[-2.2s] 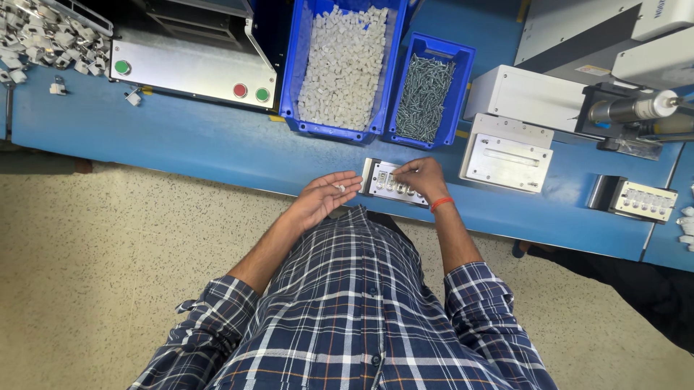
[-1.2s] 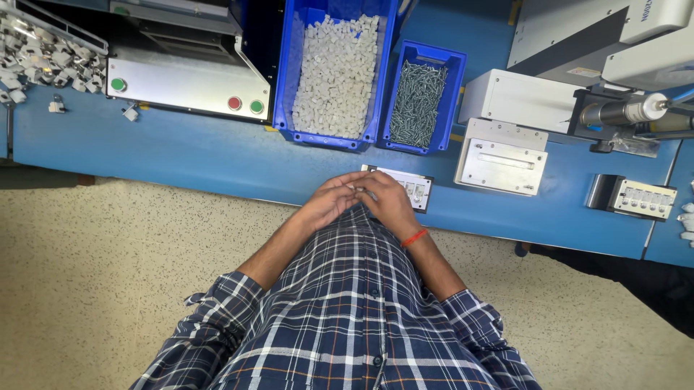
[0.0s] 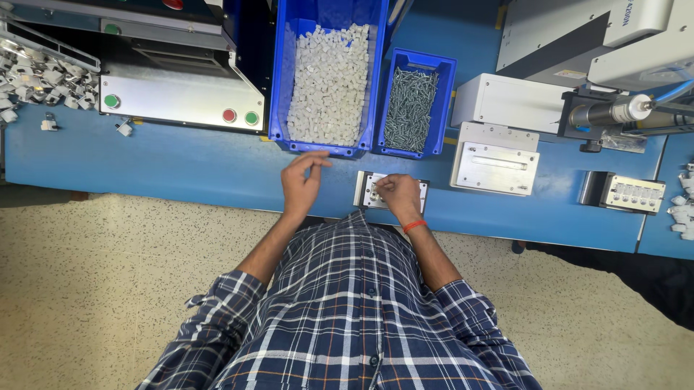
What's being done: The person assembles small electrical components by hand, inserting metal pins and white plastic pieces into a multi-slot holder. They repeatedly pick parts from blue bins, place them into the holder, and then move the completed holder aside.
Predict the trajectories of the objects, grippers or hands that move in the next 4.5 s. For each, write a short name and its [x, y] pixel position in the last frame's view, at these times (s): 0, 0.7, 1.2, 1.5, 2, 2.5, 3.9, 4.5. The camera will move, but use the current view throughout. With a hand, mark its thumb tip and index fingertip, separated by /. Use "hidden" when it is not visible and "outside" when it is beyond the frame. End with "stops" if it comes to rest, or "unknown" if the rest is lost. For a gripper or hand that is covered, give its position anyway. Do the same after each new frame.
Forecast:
bunch of white assembled components: hidden [379, 197] [368, 180] [374, 193] [386, 194] [352, 187] [22, 121] hidden
left hand: [316, 163]/[327, 162] [372, 205]/[375, 185] [363, 182]/[368, 174] [386, 197]/[385, 191] [393, 199]/[393, 185] [341, 180]/[354, 175] outside [260, 144]/[253, 142]
right hand: [377, 189]/[378, 185] [385, 204]/[387, 189] [410, 199]/[415, 187] [401, 203]/[401, 195] [412, 201]/[416, 190] [412, 205]/[414, 191] [345, 190]/[344, 178] [401, 184]/[401, 173]

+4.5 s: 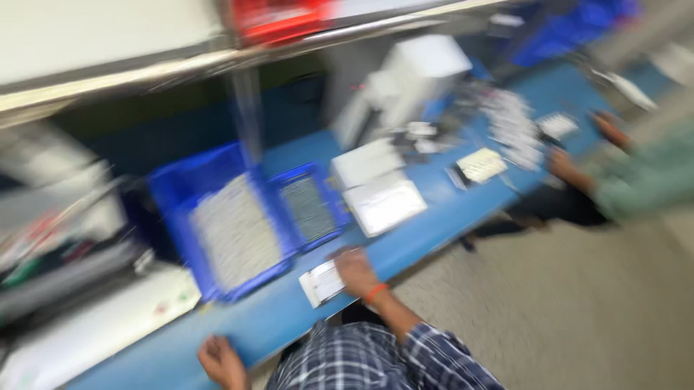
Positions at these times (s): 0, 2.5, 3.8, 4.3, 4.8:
five-slot metal holder plate: [334, 277] [449, 231] stops
five-slot metal holder plate: [481, 166] [481, 166] [387, 234] [378, 236] [376, 235]
left hand: [213, 324]/[206, 327] [323, 246]/[296, 220] [275, 337]/[236, 322] stops
right hand: [344, 274]/[339, 265] [469, 208]/[488, 212] [394, 247]/[390, 237] [385, 246]/[381, 242] [437, 235]/[433, 231]

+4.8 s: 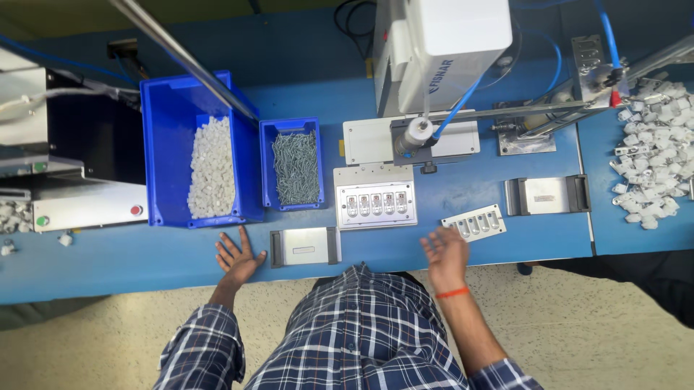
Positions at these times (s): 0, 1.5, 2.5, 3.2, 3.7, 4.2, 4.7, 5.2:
handful of metal pins: hidden hidden hidden hidden [297, 179] [286, 180] [269, 194] [261, 230]
left hand: [267, 251]/[240, 227] [268, 247]/[239, 220] [300, 186]/[306, 164] [290, 170]/[298, 163] [292, 170]/[299, 163] [276, 168]/[292, 159] [258, 185]/[280, 170] [249, 215]/[273, 207]
right hand: [445, 230]/[446, 223] [418, 221]/[417, 208] [386, 234]/[399, 224] [384, 239]/[397, 230] [384, 239]/[397, 232] [383, 240]/[397, 228] [385, 239]/[399, 230] [351, 258]/[354, 250]

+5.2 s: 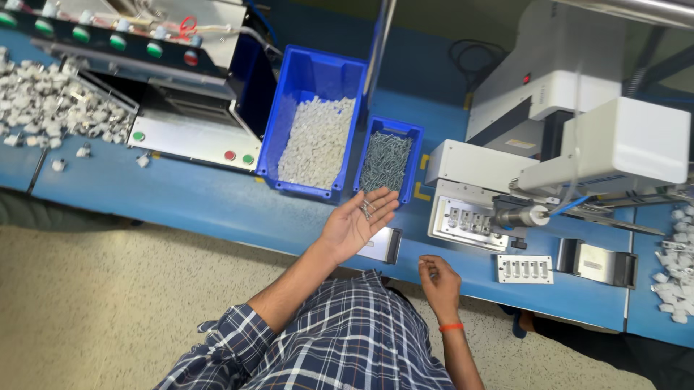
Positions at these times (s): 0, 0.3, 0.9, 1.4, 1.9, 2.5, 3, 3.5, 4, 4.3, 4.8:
handful of metal pins: [367, 209] [371, 226] [372, 231] [371, 230] [371, 230] [369, 231] [367, 236] [370, 241] [376, 239] stops
left hand: [360, 192]/[385, 191] [365, 213]/[394, 205] [369, 215]/[391, 207] [367, 213]/[389, 209] [367, 214]/[383, 204] [366, 214]/[388, 208] [367, 215]/[389, 207] [373, 220]/[396, 214] [379, 227]/[402, 216] [379, 225]/[403, 218] [376, 222]/[402, 213]
right hand: [421, 262]/[424, 256] [393, 241]/[397, 231] [384, 231]/[387, 219] [368, 244]/[377, 231] [373, 240]/[377, 232] [370, 243]/[374, 232] [378, 248]/[383, 240] [377, 247]/[381, 237] [389, 244]/[395, 236] stops

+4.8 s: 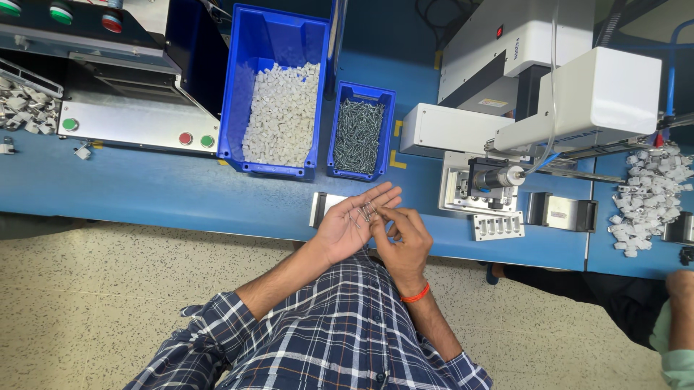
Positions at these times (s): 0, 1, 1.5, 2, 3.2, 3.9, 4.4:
five-slot metal holder plate: [481, 188] [481, 188] [481, 188] [472, 175] [362, 221] [362, 214] [362, 214]
handful of metal pins: [365, 212] [366, 213] [354, 216] [325, 233] [300, 236] [329, 222] [345, 223]
left hand: [364, 195]/[389, 184] [377, 208]/[393, 196] [364, 210]/[376, 200] [330, 224]/[332, 209] [301, 221]/[305, 202] [332, 212]/[344, 198] [351, 212]/[367, 198]
right hand: [377, 219]/[381, 208] [411, 235]/[413, 228] [438, 215]/[462, 185] [452, 192]/[453, 158] [364, 241]/[361, 206] [364, 213]/[368, 201] [363, 222]/[364, 216]

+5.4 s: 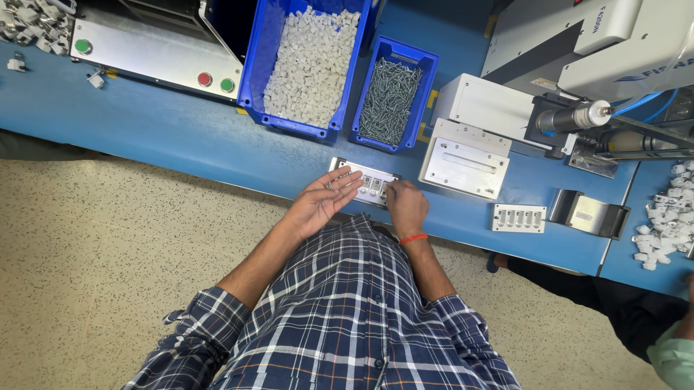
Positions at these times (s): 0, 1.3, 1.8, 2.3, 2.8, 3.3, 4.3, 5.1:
handful of metal pins: [331, 191] [328, 181] [324, 182] [345, 195] [346, 193] hidden hidden hidden
left hand: [338, 192]/[350, 168] [335, 179]/[341, 163] [333, 178]/[330, 173] [350, 191]/[349, 162] [353, 196]/[366, 177] [320, 180]/[337, 179] [347, 179]/[365, 178] [334, 177]/[344, 180]
right hand: [388, 189]/[390, 186] [380, 188]/[383, 183] [380, 187]/[382, 185] [374, 183]/[375, 171] [358, 196]/[354, 189] [377, 183]/[378, 178] [350, 199]/[350, 190] [371, 181]/[372, 174]

